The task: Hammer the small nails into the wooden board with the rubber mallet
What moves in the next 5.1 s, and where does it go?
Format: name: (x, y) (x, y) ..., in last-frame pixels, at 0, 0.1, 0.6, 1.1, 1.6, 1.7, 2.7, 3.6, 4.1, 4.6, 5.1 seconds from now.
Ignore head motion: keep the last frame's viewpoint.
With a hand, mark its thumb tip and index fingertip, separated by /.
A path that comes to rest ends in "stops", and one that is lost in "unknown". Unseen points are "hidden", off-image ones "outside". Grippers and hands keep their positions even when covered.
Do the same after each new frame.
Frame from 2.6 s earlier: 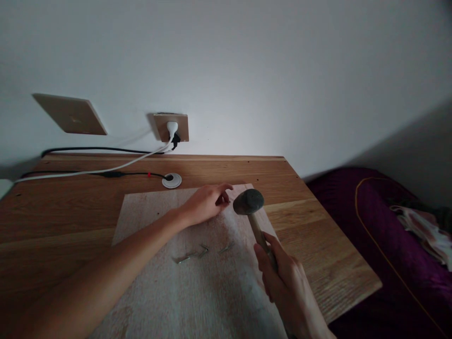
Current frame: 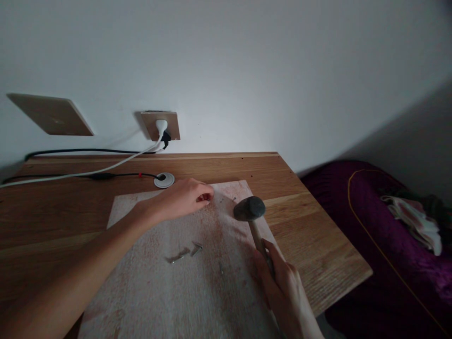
rubber mallet with wooden handle: (255, 231) (255, 231) (255, 231) (256, 231) (256, 231) (255, 231) (231, 218) (231, 217) (232, 216) (230, 220) (248, 234)
left hand: (205, 201)/(208, 207) (205, 201)/(208, 207) (207, 201)/(208, 207) (210, 202)/(211, 208) (212, 203)/(215, 204) (211, 203)/(217, 198) (206, 206)/(218, 192) (208, 205)/(218, 192) (210, 206)/(218, 192) stops
right hand: (256, 250)/(251, 245) (256, 250)/(251, 245) (257, 250)/(252, 244) (257, 249)/(253, 244) (256, 250)/(253, 246) (256, 250)/(253, 246) (230, 235)/(229, 228) (232, 234)/(230, 228) (232, 234)/(231, 226) (231, 235)/(228, 229) (248, 255)/(247, 247)

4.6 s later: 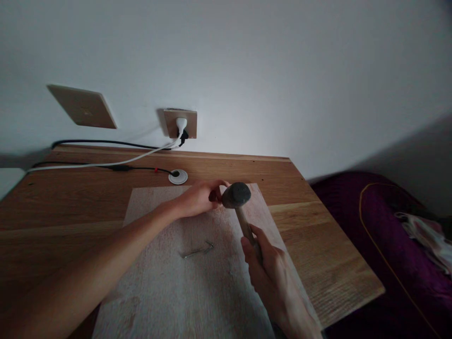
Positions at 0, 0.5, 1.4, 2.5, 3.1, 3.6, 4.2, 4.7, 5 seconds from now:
rubber mallet with wooden handle: (243, 220) (259, 237) (261, 242) (262, 243) (262, 243) (262, 244) (262, 244) (261, 243) (237, 228)
small silver nail: (208, 249) (208, 249) hidden hidden hidden hidden (212, 200) (212, 201) hidden
left hand: (219, 205)/(230, 192) (220, 205)/(228, 193) (203, 235)/(212, 241) (204, 200)/(207, 205) (207, 201)/(207, 207) (210, 203)/(210, 206) (209, 203)/(213, 203) (208, 204)/(215, 200) (206, 203)/(217, 195)
right hand: (244, 235)/(239, 229) (261, 257)/(256, 250) (265, 263)/(260, 256) (265, 262)/(261, 256) (265, 262)/(260, 255) (265, 263)/(260, 255) (265, 263)/(259, 257) (260, 262)/(256, 255) (236, 246)/(234, 238)

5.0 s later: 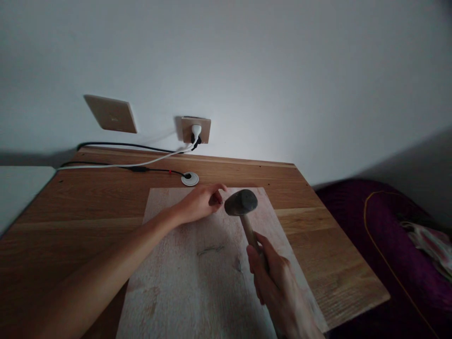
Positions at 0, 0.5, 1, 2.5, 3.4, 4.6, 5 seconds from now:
rubber mallet with wooden handle: (248, 228) (247, 223) (242, 225) (269, 239) stops
small silver nail: (210, 248) (210, 248) (210, 248) (210, 248) (210, 201) stops
left hand: (217, 205)/(228, 197) (220, 207)/(229, 194) (215, 205)/(228, 195) (215, 216)/(217, 211) (209, 204)/(214, 202) (211, 205)/(211, 207) (211, 207)/(212, 205)
right hand: (249, 244)/(244, 238) (245, 239)/(241, 234) (242, 238)/(238, 235) (270, 256)/(267, 252) stops

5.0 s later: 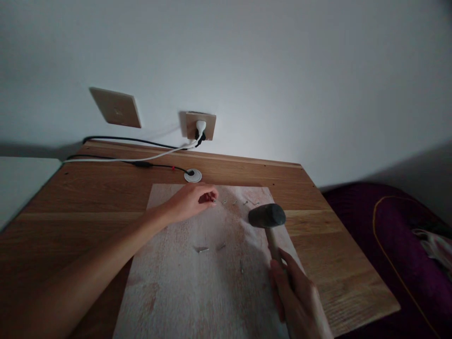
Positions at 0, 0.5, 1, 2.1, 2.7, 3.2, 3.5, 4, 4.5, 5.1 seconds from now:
rubber mallet with wooden handle: (271, 239) (235, 223) (230, 221) (232, 222) (251, 231) (267, 243) stops
left hand: (213, 204)/(214, 202) (207, 204)/(217, 196) (205, 203)/(218, 195) (207, 203)/(218, 192) (207, 203)/(217, 193) (215, 211)/(219, 194) (224, 253)/(226, 252) (220, 238)/(222, 245) (200, 198)/(198, 206) (201, 198)/(202, 207)
right hand: (271, 256)/(266, 252) (236, 240)/(234, 232) (231, 238)/(230, 229) (233, 238)/(230, 230) (252, 251)/(250, 243) (268, 261)/(265, 257) stops

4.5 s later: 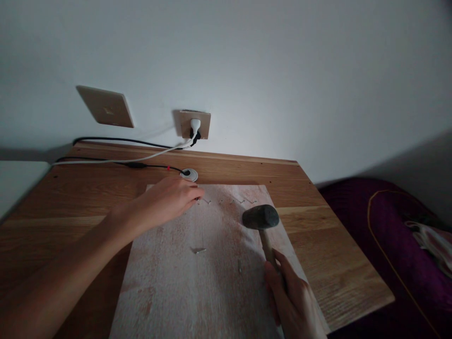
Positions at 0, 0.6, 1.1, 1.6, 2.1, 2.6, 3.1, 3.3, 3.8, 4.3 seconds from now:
rubber mallet with wooden handle: (266, 240) (265, 240) (266, 240) (265, 240) (260, 239) (221, 221) stops
left hand: (197, 198)/(195, 206) (198, 199)/(199, 207) (199, 201)/(203, 206) (198, 202)/(203, 204) (197, 203)/(204, 198) (194, 203)/(206, 191) stops
right hand: (268, 258)/(263, 254) (268, 258)/(263, 253) (267, 258)/(264, 253) (269, 258)/(263, 254) (261, 256)/(257, 251) (222, 238)/(221, 231) (218, 238)/(217, 229) stops

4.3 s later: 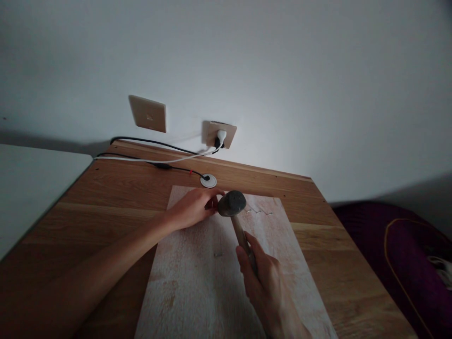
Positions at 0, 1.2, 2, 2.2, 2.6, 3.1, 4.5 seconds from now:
rubber mallet with wooden handle: (239, 230) (240, 229) (240, 229) (256, 232) (276, 251) stops
left hand: (214, 208)/(227, 198) (216, 207)/(227, 197) (216, 208)/(227, 197) (216, 209)/(225, 198) (220, 202)/(216, 199) (212, 254)/(214, 258) (207, 205)/(206, 212)
right hand: (240, 245)/(235, 236) (241, 244)/(238, 236) (242, 243)/(239, 235) (256, 250)/(253, 242) (276, 270)/(273, 263) stops

